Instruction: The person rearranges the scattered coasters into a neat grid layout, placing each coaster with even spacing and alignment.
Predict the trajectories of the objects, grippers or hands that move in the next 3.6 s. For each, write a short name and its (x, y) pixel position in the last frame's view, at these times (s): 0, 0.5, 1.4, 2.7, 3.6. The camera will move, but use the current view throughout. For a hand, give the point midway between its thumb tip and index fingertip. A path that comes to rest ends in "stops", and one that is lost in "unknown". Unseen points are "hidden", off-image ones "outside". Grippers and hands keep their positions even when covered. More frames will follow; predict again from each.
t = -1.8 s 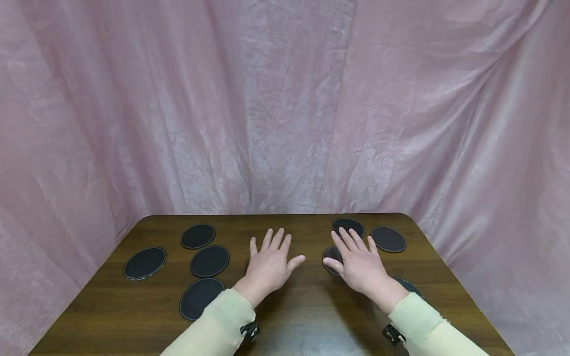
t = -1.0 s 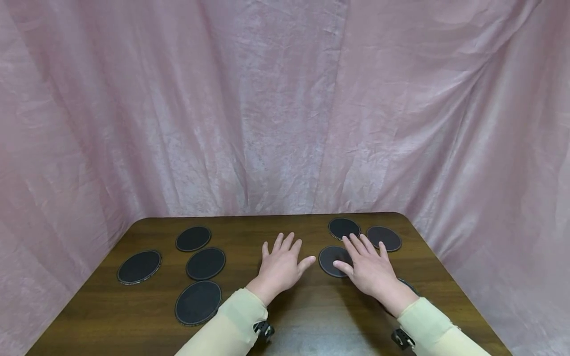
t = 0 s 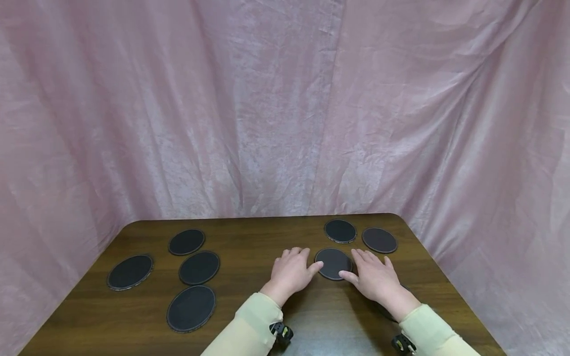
round dark brown coaster: (332, 264) (332, 264) (334, 264) (332, 264) (320, 263)
left hand: (312, 255) (316, 256) (318, 262) (317, 262) (304, 263)
right hand: (343, 261) (344, 262) (342, 270) (343, 272) (328, 266)

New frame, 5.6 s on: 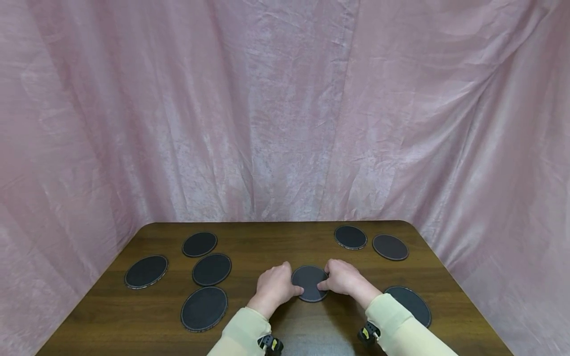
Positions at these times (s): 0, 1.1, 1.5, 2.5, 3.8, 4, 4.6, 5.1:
left hand: (293, 282) (293, 279) (293, 268) (308, 239) (331, 238) (333, 238) (335, 238) (337, 242)
right hand: (319, 280) (320, 277) (323, 265) (338, 237) (356, 230) (358, 230) (358, 233) (356, 237)

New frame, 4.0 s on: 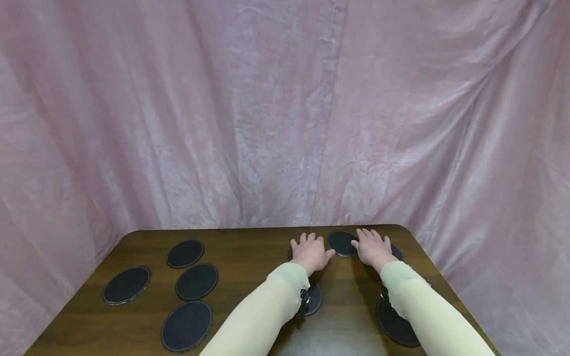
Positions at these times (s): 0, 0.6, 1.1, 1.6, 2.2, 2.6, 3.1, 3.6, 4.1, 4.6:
round black coaster with worn edge: (343, 244) (343, 244) (343, 244) (337, 247) (337, 247) (337, 248) (335, 247) (323, 245) (308, 246) (298, 250)
left hand: (325, 245) (327, 245) (329, 249) (323, 252) (323, 252) (323, 253) (321, 251) (306, 247) (290, 248) (281, 250)
right hand: (351, 236) (352, 239) (350, 243) (348, 245) (347, 252) (347, 253) (348, 253) (336, 249) (321, 246) (310, 249)

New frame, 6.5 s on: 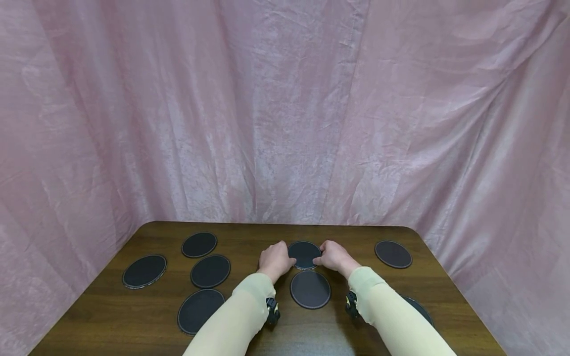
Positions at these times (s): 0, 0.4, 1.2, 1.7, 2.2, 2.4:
left hand: (287, 256) (288, 256) (288, 258) (288, 250) (296, 245) (302, 245)
right hand: (314, 257) (313, 256) (314, 256) (320, 253) (329, 251) (336, 251)

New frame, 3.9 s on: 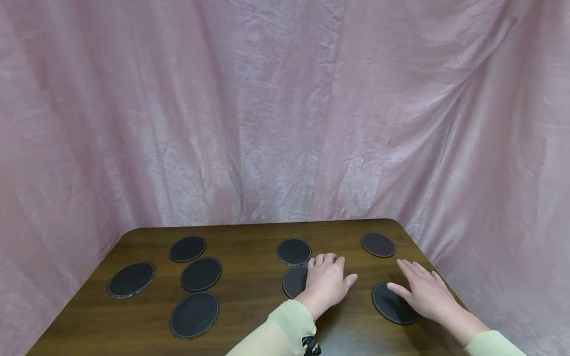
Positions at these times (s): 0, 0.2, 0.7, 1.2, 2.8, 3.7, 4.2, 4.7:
round dark green coaster: (395, 303) (395, 303) (395, 303) (395, 303) (396, 302) (394, 299) (375, 285) (351, 274)
left hand: (346, 266) (355, 273) (368, 288) (372, 295) (374, 300) (373, 298) (357, 283) (333, 272)
right hand: (389, 271) (394, 276) (402, 289) (402, 298) unknown

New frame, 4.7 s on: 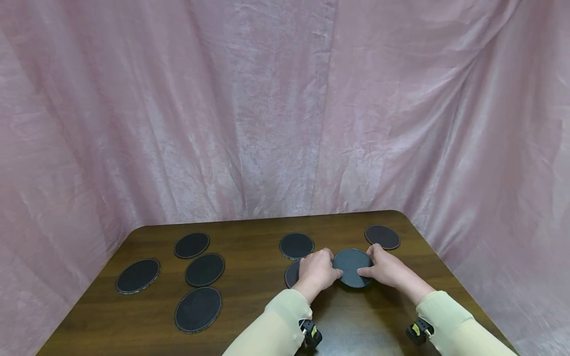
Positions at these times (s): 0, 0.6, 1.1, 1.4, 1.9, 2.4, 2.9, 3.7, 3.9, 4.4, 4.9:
left hand: (334, 267) (326, 267) (319, 267) (321, 269) (321, 270) (321, 270) (322, 257) (341, 237) (343, 235) (347, 233) (355, 236)
right hand: (360, 263) (349, 261) (350, 265) (349, 266) (349, 266) (347, 266) (350, 252) (364, 238) unknown

